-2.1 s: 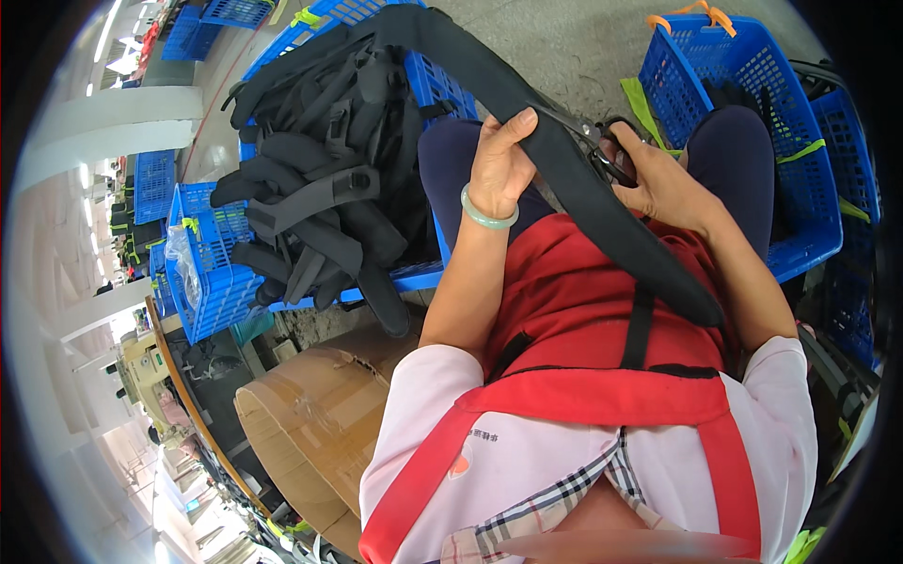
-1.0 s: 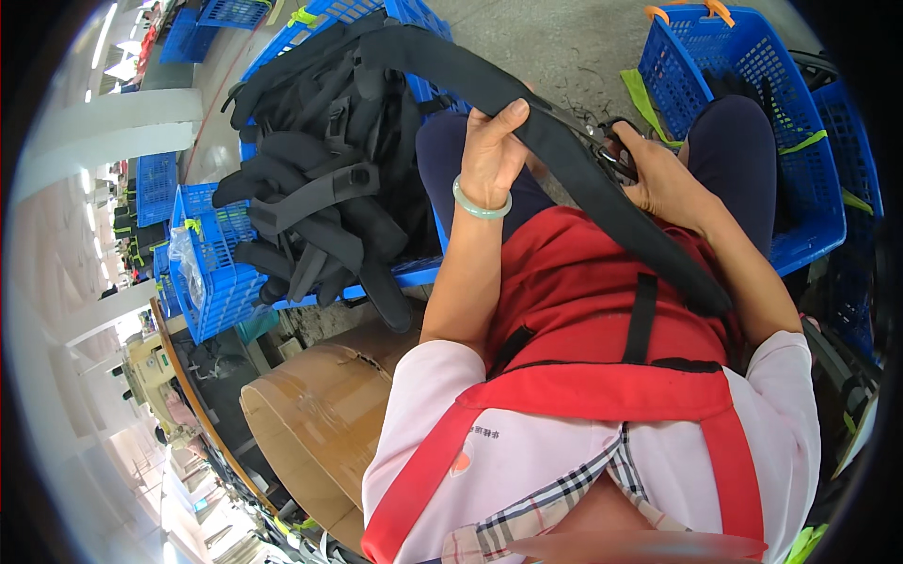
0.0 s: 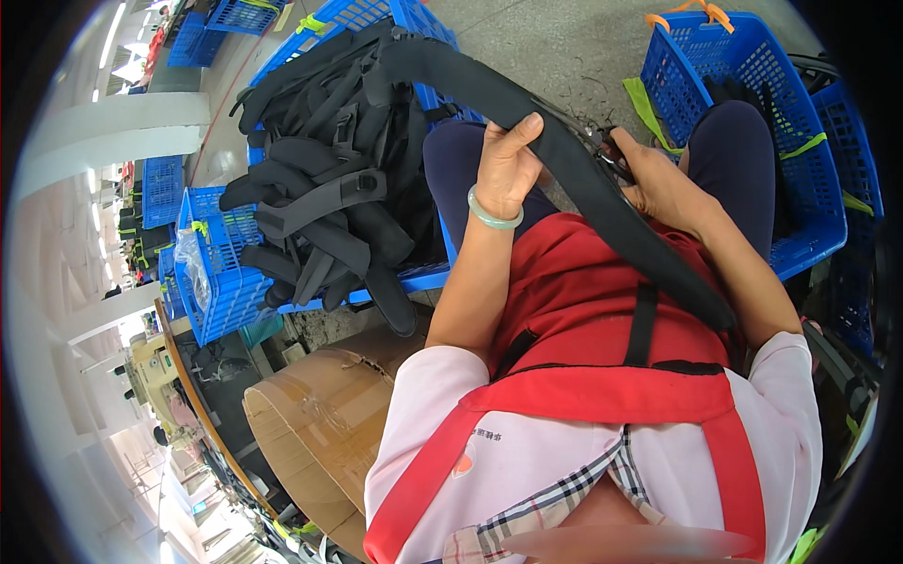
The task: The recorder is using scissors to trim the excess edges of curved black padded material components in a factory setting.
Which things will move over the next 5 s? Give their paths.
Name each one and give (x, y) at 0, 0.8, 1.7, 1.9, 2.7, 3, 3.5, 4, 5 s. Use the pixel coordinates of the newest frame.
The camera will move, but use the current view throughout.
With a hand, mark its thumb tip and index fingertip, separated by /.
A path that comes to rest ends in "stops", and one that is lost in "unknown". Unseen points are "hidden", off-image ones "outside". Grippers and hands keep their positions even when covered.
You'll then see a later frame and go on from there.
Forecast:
black-handled scissors: (598, 145) (600, 143) (577, 133) (579, 127) (799, 172) (772, 172) (741, 65) (705, 85) (612, 100)
curved black padded strap: (553, 141) (558, 145) (550, 145) (551, 147) (757, 145) hidden hidden hidden hidden
curved black padded strap with buckle: (313, 204) (313, 204) (313, 204) (313, 204) (313, 204) (313, 204) (313, 204) (308, 165) (466, 58)
left hand: (531, 119)/(524, 104) (537, 124)/(529, 107) (514, 106)/(515, 94) (515, 105)/(516, 93) (567, 114)/(577, 103) (565, 120)/(567, 110) (359, 202)/(348, 197) (376, 161)/(367, 146) (550, 110)/(546, 98)
right hand: (606, 186)/(614, 158) (607, 166)/(611, 144) (584, 157)/(591, 142) (577, 149)/(587, 137) (796, 161)/(796, 164) (760, 167)/(756, 164) (730, 73)/(738, 73) (690, 82)/(690, 86) (591, 132)/(594, 133)

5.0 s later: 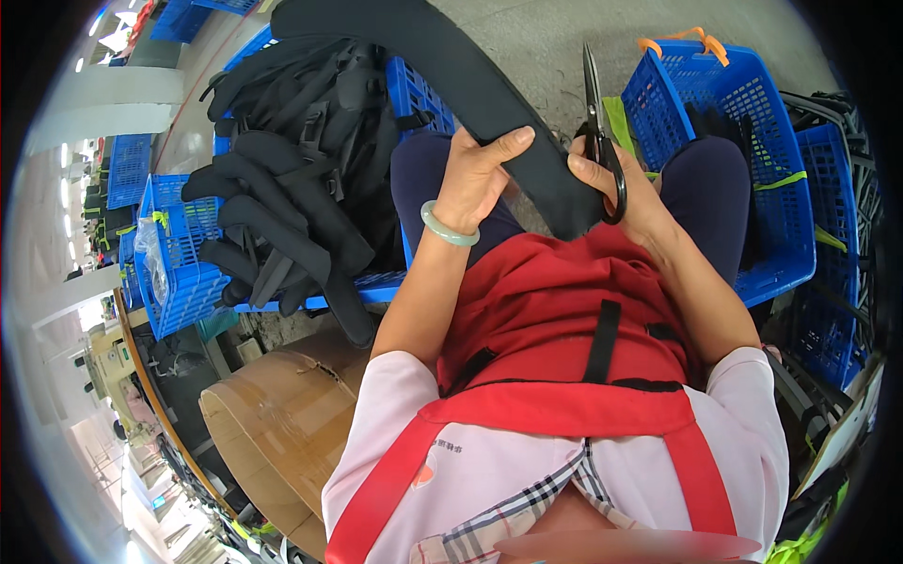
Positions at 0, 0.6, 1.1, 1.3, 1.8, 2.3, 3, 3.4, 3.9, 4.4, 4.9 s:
black-handled scissors: (597, 130) (605, 158) (607, 210) (606, 210) (604, 210) (600, 206) (606, 211) (594, 203) (579, 195) (589, 190) (590, 184)
curved black padded strap with buckle: (449, 68) (446, 79) (444, 84) (451, 84) (456, 88) (460, 89) (453, 88) (457, 86) (454, 91) (454, 83) (452, 81)
left hand: (530, 135)/(528, 121) (535, 155)/(527, 144) (530, 155)/(522, 141) (535, 161)/(527, 146) (534, 161)/(527, 144) (537, 163)/(532, 147) (529, 165)/(526, 145) (541, 176)/(538, 158) (527, 155)/(523, 142) (529, 157)/(528, 144) (515, 143)/(512, 133)
right hand: (569, 161)/(572, 161) (599, 200)/(606, 177) (601, 255)/(612, 213) (597, 256)/(612, 219) (593, 253)/(610, 223) (589, 253)/(608, 215) (595, 256)/(614, 229) (585, 243)/(605, 214) (571, 238)/(594, 208) (577, 225)/(594, 208) (580, 220)/(596, 203)

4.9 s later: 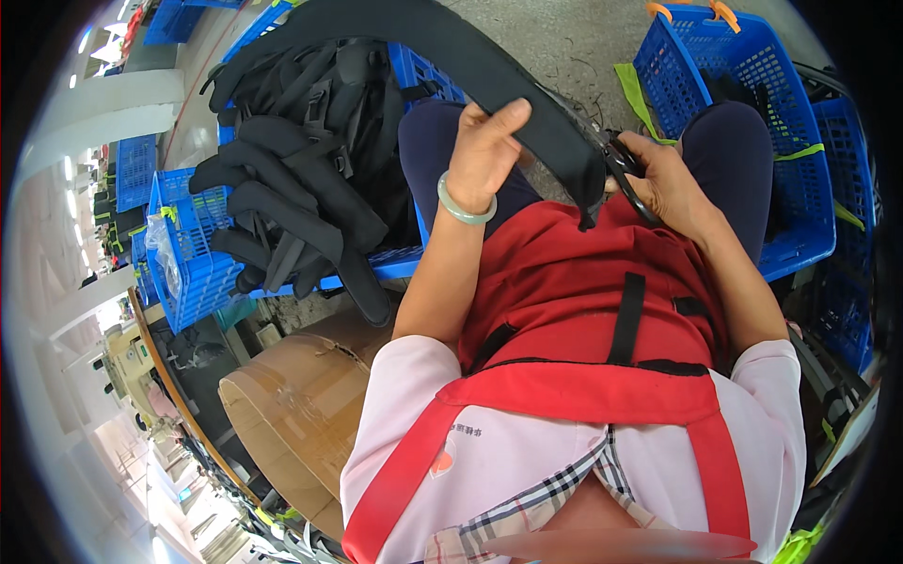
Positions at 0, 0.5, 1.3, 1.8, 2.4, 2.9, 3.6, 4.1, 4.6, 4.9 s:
curved black padded strap with buckle: (454, 48) (466, 56) (474, 62) (479, 62) (485, 70) (491, 66) (488, 69) stops
left hand: (525, 106)/(521, 95) (531, 110)/(524, 99) (528, 110)/(527, 99) (537, 115)/(532, 100) (520, 105)/(519, 93) (542, 123)/(539, 107) (543, 121)/(537, 104) (544, 124)/(539, 106) (550, 134)/(545, 115) (551, 136)/(544, 115)
right hand: (599, 185)/(614, 168) (594, 183)/(609, 159) (591, 203)/(605, 161) (593, 191)/(604, 175) (591, 211)/(603, 160) (593, 216)/(606, 160) (591, 208)/(612, 165) (588, 199)/(614, 166) (595, 215)/(618, 155) (593, 211)/(617, 162)

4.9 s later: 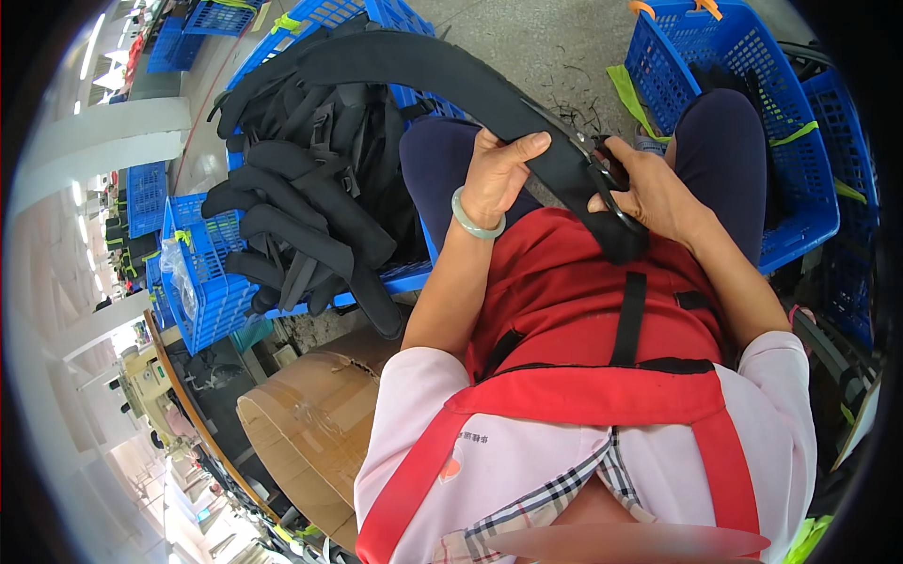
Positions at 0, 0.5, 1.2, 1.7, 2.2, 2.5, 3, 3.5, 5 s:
black-handled scissors: (590, 155) (593, 159) (594, 152) (592, 146) (584, 140) (580, 137) (584, 145) (582, 140) (591, 120)
curved black padded strap with buckle: (477, 87) (475, 90) (472, 86) (477, 81) (479, 85) (482, 87) (480, 86) (480, 80) (482, 67)
left hand: (543, 142)/(535, 122) (532, 135)/(523, 117) (521, 122)/(515, 108) (514, 111)/(507, 96) (521, 110)/(512, 97) (524, 115)/(516, 101) (519, 115)/(510, 102) (491, 86)/(482, 75) (503, 79)/(494, 63)
right hand: (590, 211)/(611, 162) (597, 211)/(618, 175) (586, 191)/(606, 170) (585, 183)/(602, 160) (576, 176)/(593, 159) (572, 178)/(593, 158) (577, 188)/(591, 161) (572, 175)/(589, 158) (579, 157)/(597, 132)

